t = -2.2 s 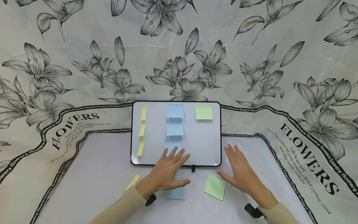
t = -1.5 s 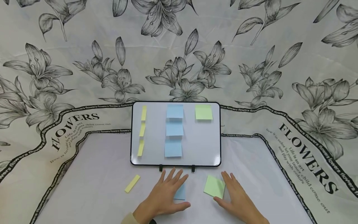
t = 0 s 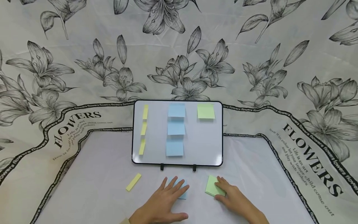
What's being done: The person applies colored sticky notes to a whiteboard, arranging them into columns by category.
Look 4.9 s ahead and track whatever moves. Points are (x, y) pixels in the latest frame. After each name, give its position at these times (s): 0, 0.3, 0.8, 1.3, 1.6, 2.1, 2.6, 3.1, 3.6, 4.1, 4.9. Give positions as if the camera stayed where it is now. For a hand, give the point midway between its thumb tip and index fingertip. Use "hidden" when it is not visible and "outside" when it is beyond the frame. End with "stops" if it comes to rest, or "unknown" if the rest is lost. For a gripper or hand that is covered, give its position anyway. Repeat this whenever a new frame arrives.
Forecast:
green sticky note: (214, 186) (214, 186) (214, 184) (215, 183) (215, 182) (216, 181) (216, 183) (218, 179) (220, 173) (232, 159) (212, 133)
left hand: (194, 198) (197, 200) (201, 200) (212, 203) (217, 202) (218, 204) stops
right hand: (220, 188) (220, 188) (223, 188) (223, 182) (223, 180) (224, 179) (224, 184) (226, 174) (229, 168) (242, 155) (224, 132)

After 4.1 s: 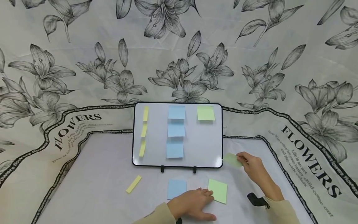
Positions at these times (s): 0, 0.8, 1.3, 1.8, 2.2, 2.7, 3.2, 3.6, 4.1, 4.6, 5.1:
green sticky note: (232, 161) (212, 134) (205, 125) (205, 123) (205, 124) (204, 127) (204, 130) stops
right hand: (242, 157) (224, 134) (216, 126) (215, 125) (215, 126) (213, 131) (210, 139) (210, 142) (208, 145) (206, 147) (206, 150)

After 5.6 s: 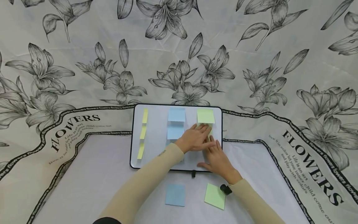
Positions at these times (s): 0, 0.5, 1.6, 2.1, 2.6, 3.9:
left hand: (218, 134) (210, 135) (216, 136) (208, 140) (201, 159) (176, 204)
right hand: (206, 152) (206, 152) (205, 152) (207, 153) (216, 164) (218, 201)

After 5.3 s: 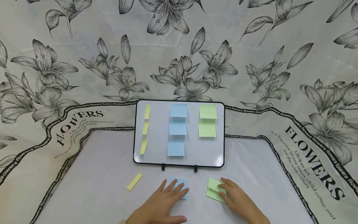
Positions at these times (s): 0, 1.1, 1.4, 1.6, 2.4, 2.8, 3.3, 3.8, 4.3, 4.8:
green sticky note: (216, 189) (216, 185) (216, 187) (217, 189) (217, 183) (218, 179) (224, 168) (219, 160) (208, 146) (205, 143)
left hand: (193, 201) (221, 206) (221, 206) (221, 206) (219, 208) stops
right hand: (223, 189) (224, 183) (224, 189) (224, 191) (225, 181) (227, 175) (233, 165) (230, 161) (220, 148) (217, 145)

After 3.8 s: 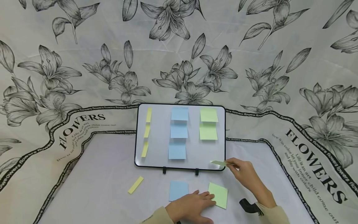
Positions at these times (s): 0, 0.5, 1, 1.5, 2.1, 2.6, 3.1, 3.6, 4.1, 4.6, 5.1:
green sticky note: (220, 163) (209, 149) (206, 145) (206, 147) (207, 151) stops
right hand: (231, 163) (221, 151) (218, 147) (216, 149) (215, 156) (214, 162) (215, 165) stops

